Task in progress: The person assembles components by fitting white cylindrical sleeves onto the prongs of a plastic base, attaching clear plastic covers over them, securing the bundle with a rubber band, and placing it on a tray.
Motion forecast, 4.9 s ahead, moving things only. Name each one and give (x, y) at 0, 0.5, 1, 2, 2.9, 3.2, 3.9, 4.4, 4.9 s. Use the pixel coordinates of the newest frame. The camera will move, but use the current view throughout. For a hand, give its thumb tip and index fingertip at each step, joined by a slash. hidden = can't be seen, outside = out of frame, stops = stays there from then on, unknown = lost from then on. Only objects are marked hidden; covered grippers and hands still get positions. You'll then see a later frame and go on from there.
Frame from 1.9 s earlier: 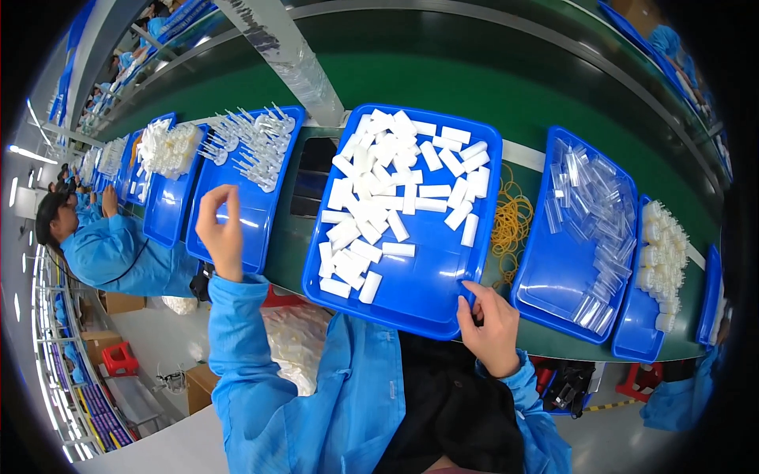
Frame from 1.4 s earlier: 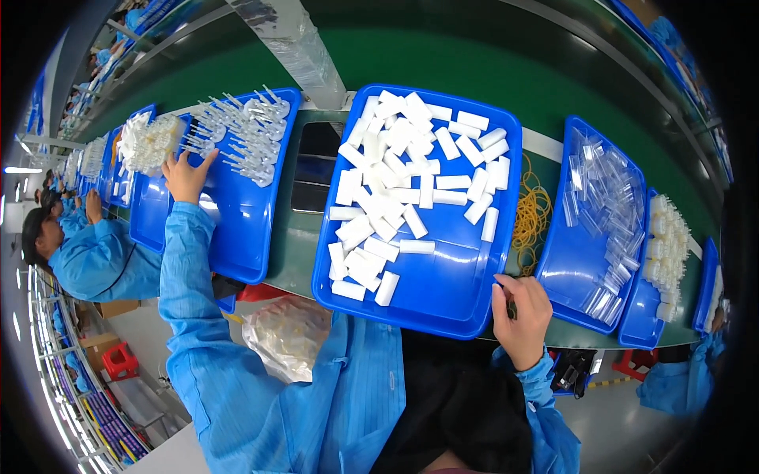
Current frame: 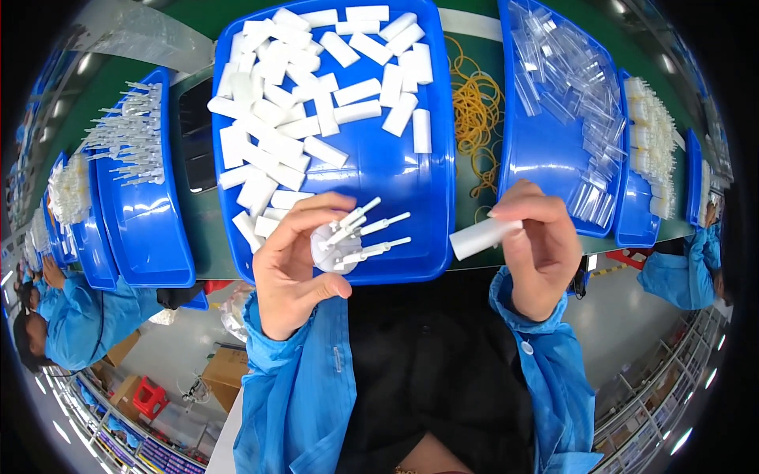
pronged plastic base: (340, 245) (371, 245) (369, 237) (342, 228) (326, 260) (313, 259) (321, 233) (326, 223) (338, 225)
white cylindrical sleeve: (484, 237) (483, 227) (438, 236) (371, 236) (344, 285) (331, 285) (346, 239) (357, 230) (375, 235)
white cylindrical sleeve: hidden hidden hidden hidden hidden hidden hidden (427, 192) (443, 198)
pile of white sleeves: (285, 95) (285, 95) (285, 95) (285, 95) (291, 91) (296, 136) (338, 178) stops
left hand: (357, 295)/(335, 209) (394, 296)/(357, 215) (397, 285)/(363, 208) (335, 254)/(337, 208) (289, 270)/(308, 256) (275, 271)/(289, 248) (301, 261)/(295, 191) (313, 248)/(308, 187) (331, 256)/(326, 196)
right hand: (501, 234)/(502, 210) (499, 234)/(506, 209) (457, 238)/(462, 218) (412, 158)/(430, 140) (330, 70)/(304, 42) (297, 108)/(285, 83) (409, 195)/(394, 165) (433, 195)/(425, 168) (448, 212)/(436, 166)

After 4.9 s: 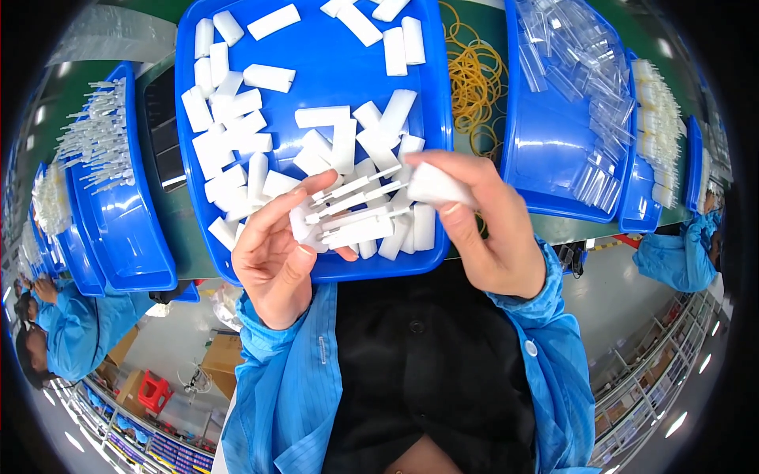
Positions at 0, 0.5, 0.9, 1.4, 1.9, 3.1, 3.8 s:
pronged plastic base: (315, 222) (321, 224) (330, 231) (334, 231) (328, 233) (302, 218) (333, 233)
white cylindrical sleeve: (359, 231) (364, 228) (374, 229) (375, 231) (369, 235) hidden hidden
white cylindrical sleeve: (439, 187) (456, 194) (453, 194) (437, 200) (419, 207) (325, 221) (370, 206)
white cylindrical sleeve: hidden hidden hidden hidden hidden (430, 192) (463, 196)
left hand: (309, 258)/(299, 189) (319, 258)/(304, 193) (337, 265)/(319, 204) (341, 264)/(322, 199) (337, 269)/(308, 194) (291, 246)/(279, 190) (343, 267)/(318, 210)
right hand: (445, 204)/(430, 149) (459, 189)/(455, 167) (477, 178)/(469, 167) (474, 193)/(453, 175) (448, 198)/(435, 177) (433, 207)/(447, 180) (499, 183)/(464, 166)

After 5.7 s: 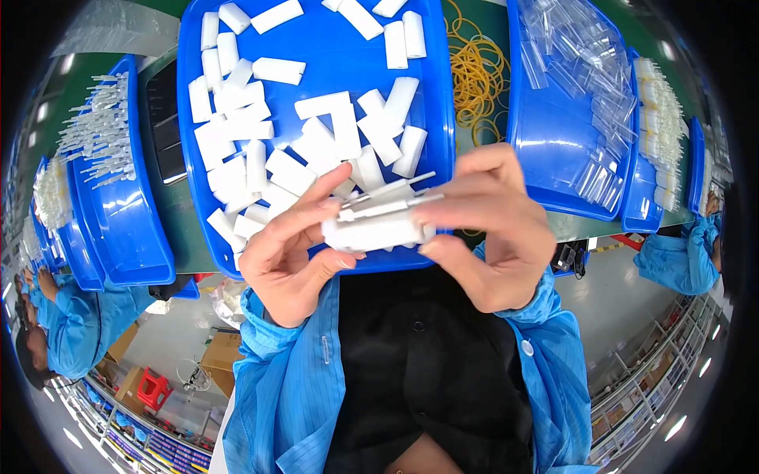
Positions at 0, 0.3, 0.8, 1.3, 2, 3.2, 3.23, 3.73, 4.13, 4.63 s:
pronged plastic base: (342, 228) (306, 208) (319, 205) (324, 212) (335, 222) (313, 217) (307, 215) (308, 215) (330, 220) (351, 231)
white cylindrical sleeve: (385, 231) (333, 212) (356, 206) (366, 213) hidden hidden hidden hidden hidden hidden
white cylindrical sleeve: hidden hidden hidden (437, 199) (465, 175) (353, 213) (346, 211) (349, 218) hidden hidden
white cylindrical sleeve: hidden hidden hidden (403, 225) (403, 225) (403, 225) (403, 225) (402, 220) (460, 199) (481, 195)
left hand: (354, 262)/(328, 200) (303, 239)/(285, 180) (330, 232)/(303, 174) (337, 241)/(313, 187) (351, 265)/(327, 215) (342, 256)/(305, 195) (327, 250)/(288, 189) (307, 244)/(290, 199) (343, 251)/(311, 191) (368, 262)/(338, 211)
right hand: (424, 242)/(430, 211) (402, 248)/(426, 202) (386, 239)/(398, 205) (447, 201)/(451, 187) (497, 164)/(483, 146) (427, 227)/(446, 199) (426, 226)/(447, 198) (400, 230)/(409, 208) (482, 183)/(476, 168) (520, 171)/(505, 163)

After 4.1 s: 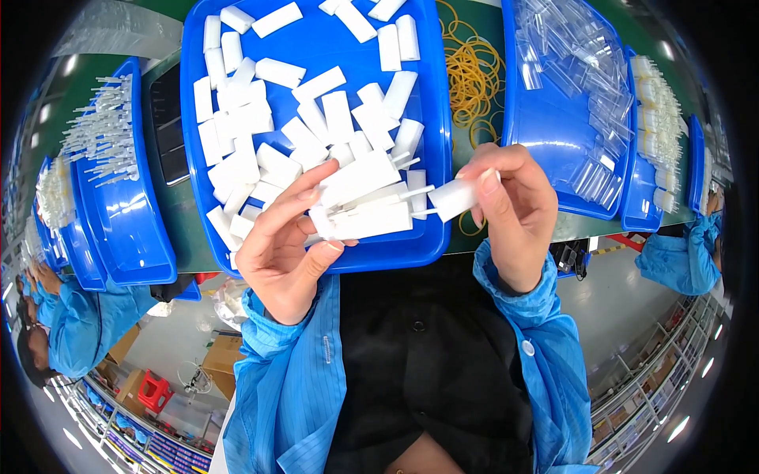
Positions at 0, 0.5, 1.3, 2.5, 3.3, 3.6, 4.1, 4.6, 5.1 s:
pronged plastic base: (328, 218) (349, 229) (352, 228) (345, 222) (330, 217) (321, 215) (340, 220) (340, 225) (333, 208)
white cylindrical sleeve: (457, 197) (477, 192) (451, 200) (377, 217) hidden hidden hidden hidden hidden
clear plastic cover: hidden hidden hidden hidden (527, 100) (532, 106) (489, 193) (457, 192) (411, 204)
left hand: (342, 249)/(310, 190) (366, 260)/(336, 209) (370, 262)/(344, 212) (365, 260)/(337, 207) (328, 244)/(304, 192) (315, 241)/(294, 194) (350, 255)/(318, 206) (353, 256)/(322, 214) (364, 252)/(350, 208)
right hand: (479, 181)/(472, 166) (516, 168)/(501, 161) (478, 177)/(471, 165) (474, 197)/(491, 168) (526, 113)/(540, 104) (536, 112)/(545, 103) (504, 197)/(498, 171) (494, 188)/(479, 166) (446, 217)/(448, 195)

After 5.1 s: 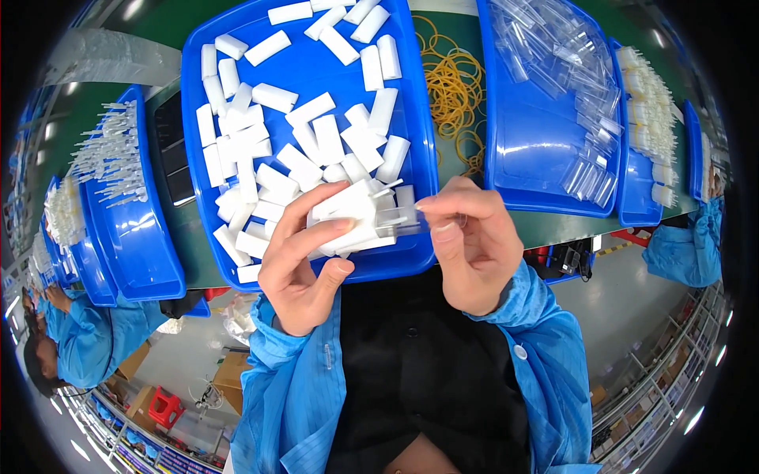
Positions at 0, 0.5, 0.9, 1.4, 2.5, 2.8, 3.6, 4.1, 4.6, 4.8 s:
pronged plastic base: (325, 225) (318, 237) (325, 234) (329, 239) (349, 229) (329, 220) (351, 235) (348, 233) (333, 229) (331, 232)
clear plastic cover: (395, 218) (403, 237) (416, 219) (407, 226) (396, 234) (370, 226) hidden hidden hidden hidden
clear plastic cover: hidden hidden hidden hidden hidden (581, 178) (514, 223) (450, 214) (415, 231) (413, 235)
left hand: (356, 264)/(341, 224) (368, 264)/(357, 239) (346, 260)/(339, 232) (351, 280)/(324, 213) (368, 272)/(344, 196) (323, 248)/(312, 182) (357, 264)/(349, 221) (354, 261)/(346, 221) (382, 262)/(370, 236) (381, 259)/(371, 240)
right hand: (429, 227)/(429, 207) (425, 238)/(413, 220) (428, 220)/(424, 202) (448, 229)/(432, 199) (515, 183)/(535, 155) (564, 165)/(585, 177) (569, 191)/(533, 181) (466, 216)/(463, 193) (440, 244)/(452, 219) (439, 243)/(440, 220)

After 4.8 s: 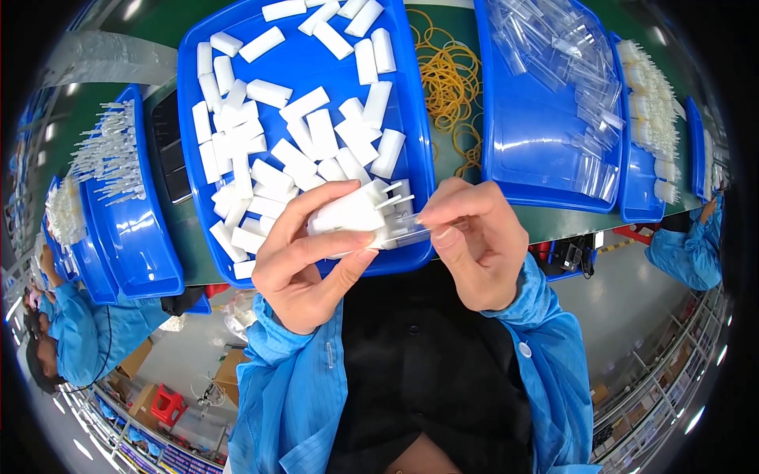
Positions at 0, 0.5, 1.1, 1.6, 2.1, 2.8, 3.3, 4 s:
pronged plastic base: (324, 226) (320, 229) (339, 232) (335, 231) (348, 242) (350, 255) (356, 253) (360, 253)
clear plastic cover: (406, 229) (406, 222) (434, 226) (421, 231) (413, 242) (424, 243) (432, 239) (412, 252)
left hand: (374, 253)/(364, 234) (339, 257)/(320, 201) (355, 265)/(344, 200) (363, 270)/(332, 200) (381, 278)/(361, 209) (369, 292)/(362, 225) (380, 300)/(374, 219) (377, 300)/(374, 227)
right hand: (433, 237)/(434, 213) (448, 220)/(431, 201) (459, 227)/(454, 201) (460, 233)/(451, 213) (441, 251)/(439, 222) (441, 251)/(447, 225) (452, 234)/(453, 213) (431, 264)/(443, 236)

